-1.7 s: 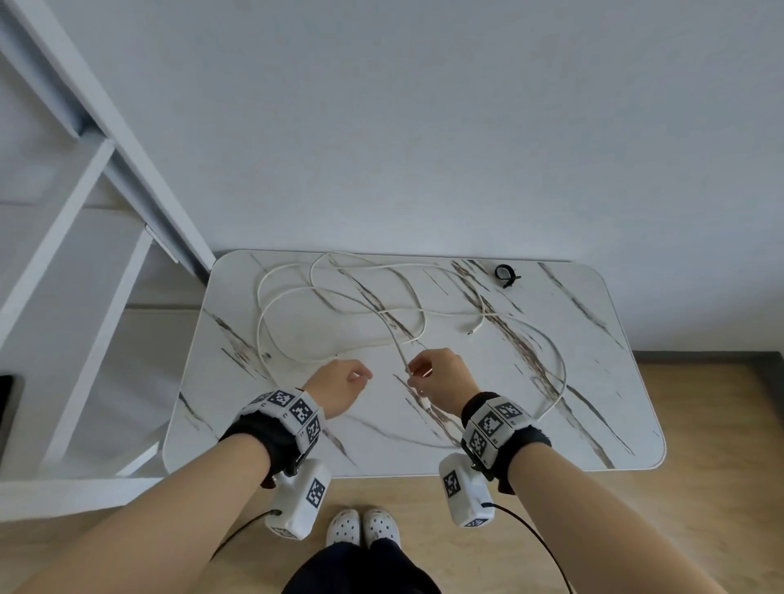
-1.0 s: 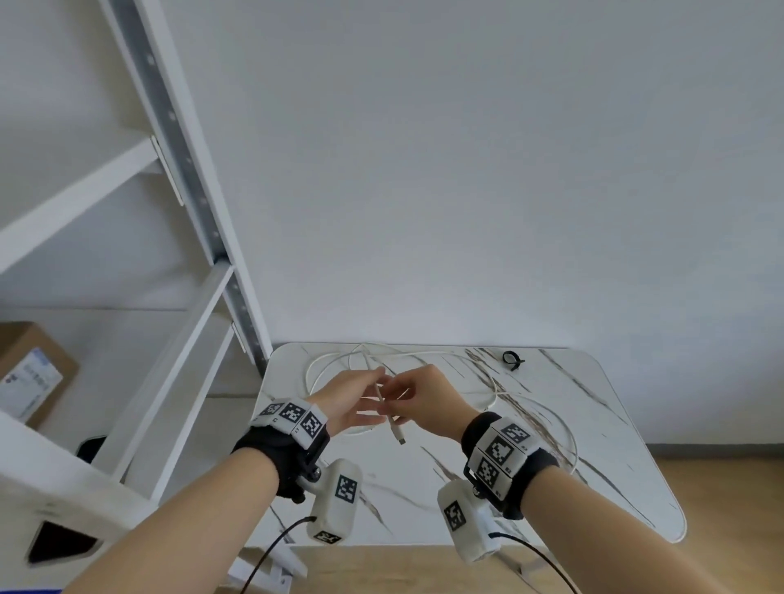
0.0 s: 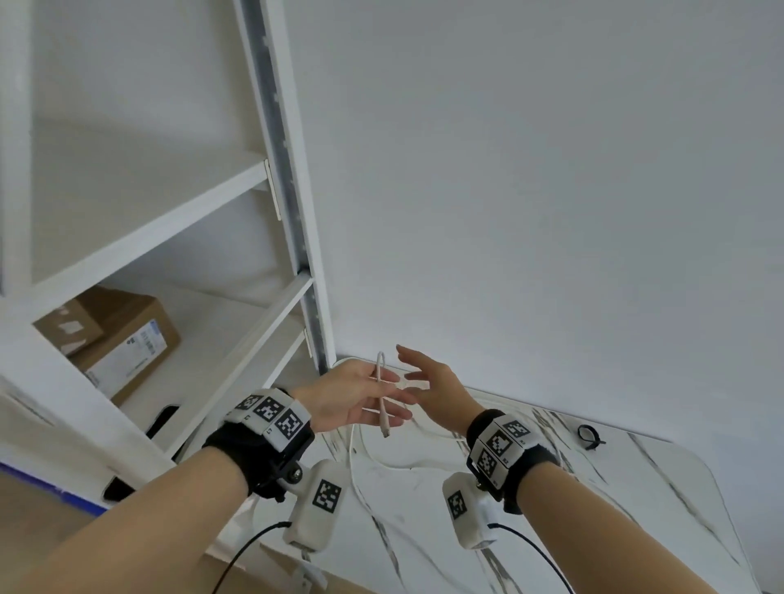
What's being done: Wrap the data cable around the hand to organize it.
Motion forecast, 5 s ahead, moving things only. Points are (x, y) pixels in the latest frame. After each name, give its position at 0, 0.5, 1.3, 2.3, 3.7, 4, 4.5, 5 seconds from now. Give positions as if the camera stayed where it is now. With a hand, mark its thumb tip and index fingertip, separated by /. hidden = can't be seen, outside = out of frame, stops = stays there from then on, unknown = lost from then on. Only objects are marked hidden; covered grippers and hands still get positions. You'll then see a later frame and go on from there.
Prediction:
white data cable: (382, 398) (360, 376) (373, 305) (392, 329) (409, 331) (410, 322) (410, 336) (386, 285)
left hand: (399, 387)/(404, 384) (369, 312)/(392, 315) (381, 264)/(401, 266) (377, 224)/(396, 212) (410, 312)/(425, 310) (411, 308)/(428, 338) (410, 288)/(420, 297) (374, 216)/(382, 216)
right hand: (406, 389)/(398, 347) (376, 373)/(368, 374) (355, 340)/(375, 305) (401, 386)/(399, 378) (430, 317)/(413, 314) (429, 302)/(427, 298) (426, 320)/(419, 316) (415, 363)/(407, 354)

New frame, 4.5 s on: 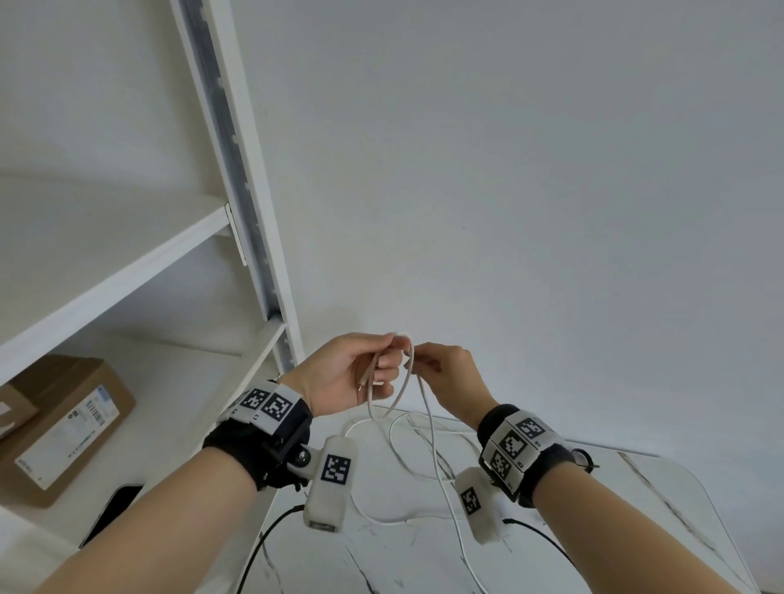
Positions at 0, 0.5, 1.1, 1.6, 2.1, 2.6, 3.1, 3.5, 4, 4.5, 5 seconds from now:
white data cable: (398, 382) (366, 326) (353, 335) (374, 372) (391, 390) (408, 355) (373, 327) (370, 343) (388, 382) (403, 394) (405, 342)
left hand: (397, 338)/(409, 347) (351, 260)/(360, 261) (366, 298)/(373, 299) (395, 335)/(405, 356) (405, 359)/(418, 387) (400, 303)/(414, 317) (361, 278)/(376, 281) (380, 309)/(391, 314) (409, 352)/(416, 368) (414, 355)/(420, 377) (410, 293)/(430, 298)
right hand: (414, 363)/(405, 360) (404, 409)/(395, 400) (408, 370)/(395, 373) (401, 350)/(395, 348) (416, 357)/(416, 355) (426, 365)/(419, 377) (413, 415)/(405, 405) (402, 404)/(394, 400) (415, 358)/(417, 353) (426, 348)/(422, 345) (418, 385)/(411, 384)

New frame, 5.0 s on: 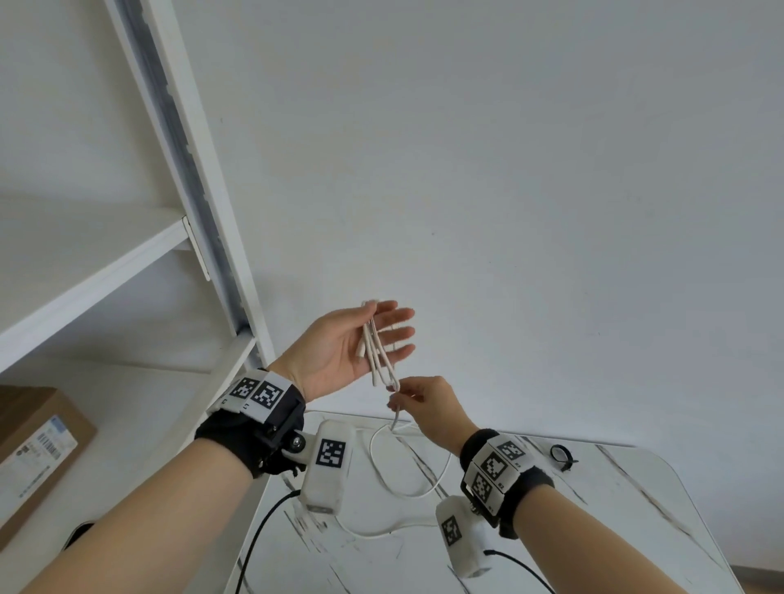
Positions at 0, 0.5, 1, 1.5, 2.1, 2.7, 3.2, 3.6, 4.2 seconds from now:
white data cable: (379, 353) (344, 335) (356, 371) (355, 410) (381, 395) (356, 339) (338, 326) (343, 340) (356, 404)
left hand: (380, 304)/(400, 308) (331, 287)/(343, 291) (369, 326)/(375, 336) (388, 374)/(396, 400) (386, 347)/(412, 379) (341, 283)/(357, 297) (323, 275)/(337, 290) (355, 304)/(359, 321) (388, 371)/(389, 394)
right hand: (395, 395)/(388, 394) (400, 432)/(403, 434) (380, 396)/(374, 397) (392, 387)/(394, 377) (399, 376)/(395, 375) (390, 425)/(381, 421) (396, 415)/(378, 416) (380, 401)/(374, 404) (399, 377)/(388, 371)

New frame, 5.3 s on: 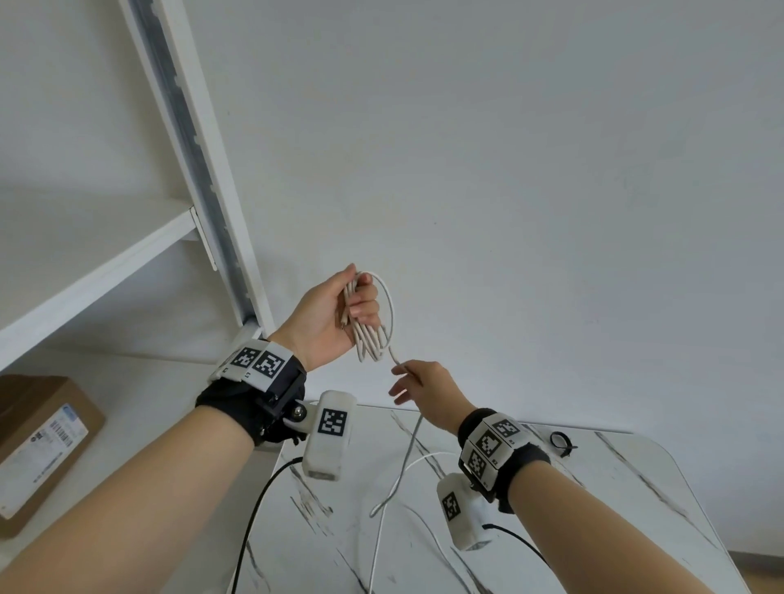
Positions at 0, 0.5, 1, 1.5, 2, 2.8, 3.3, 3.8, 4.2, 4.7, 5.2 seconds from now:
white data cable: (369, 318) (340, 294) (341, 302) (366, 340) (363, 367) (384, 353) (364, 322) (342, 323) (358, 357) (364, 400) (380, 379)
left hand: (360, 267)/(365, 283) (329, 244)/(335, 250) (349, 261)/(354, 273) (392, 303)/(392, 327) (390, 327)/(401, 356) (392, 301)/(400, 324) (351, 267)/(370, 276) (325, 274)/(341, 285) (370, 313)/(375, 331) (389, 364)/(403, 391) (394, 337)/(406, 356)
right hand: (410, 377)/(395, 374) (393, 377)/(389, 385) (392, 361)/(383, 359) (386, 340)/(393, 332) (408, 331)/(405, 327) (412, 365)/(399, 357) (402, 417)/(386, 414) (392, 400)/(388, 402) (386, 370)/(376, 368) (409, 337)/(404, 335) (412, 347)/(403, 342)

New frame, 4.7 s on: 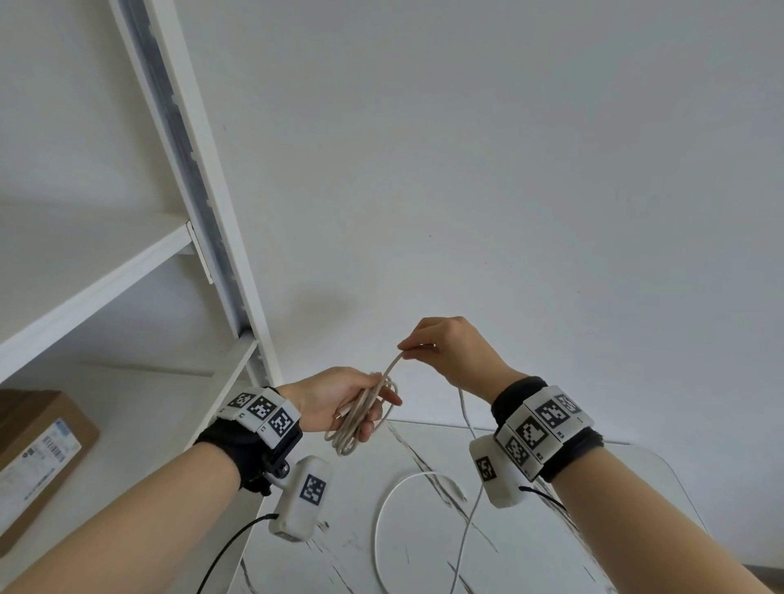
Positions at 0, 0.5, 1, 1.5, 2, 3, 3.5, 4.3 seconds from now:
white data cable: (359, 414) (376, 393) (386, 363) (364, 323) (346, 328) (362, 406) (374, 420) (373, 338)
left hand: (384, 377)/(398, 405) (389, 351)/(401, 371) (384, 310)/(383, 325) (345, 274)/(348, 285) (323, 281)/(338, 289) (392, 362)/(392, 390) (398, 372)/(404, 401) (361, 283)/(369, 299)
right hand: (404, 351)/(399, 348) (407, 360)/(399, 355) (400, 380)/(391, 379) (397, 418)/(384, 408) (405, 393)/(389, 388) (408, 360)/(402, 352) (412, 365)/(407, 356) (395, 419)/(383, 418)

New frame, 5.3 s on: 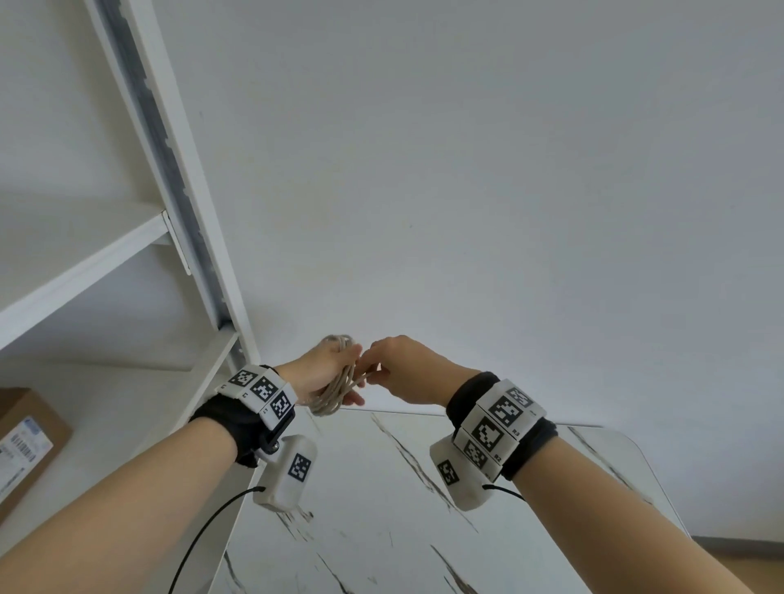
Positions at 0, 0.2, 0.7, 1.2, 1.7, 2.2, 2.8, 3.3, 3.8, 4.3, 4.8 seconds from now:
white data cable: (337, 380) (340, 402) (352, 402) (375, 351) (352, 342) (347, 361) (349, 395) (366, 425) (373, 407) (388, 414) (394, 430)
left hand: (364, 343)/(362, 365) (367, 362)/(371, 391) (376, 355)/(376, 382) (373, 297)/(376, 321) (351, 291)/(353, 310) (354, 311)/(353, 329) (371, 350)/(371, 372) (391, 383)/(395, 401) (385, 374)/(388, 381) (381, 417)/(405, 383) (384, 409)/(408, 400)
right hand: (373, 370)/(357, 375) (372, 364)/(369, 361) (390, 354)/(389, 355) (397, 382)/(391, 392) (388, 407)/(376, 400) (363, 390)/(364, 387) (348, 424)/(363, 380) (352, 446)/(368, 378) (356, 417)/(389, 373) (369, 397)/(402, 376) (385, 394)/(393, 399)

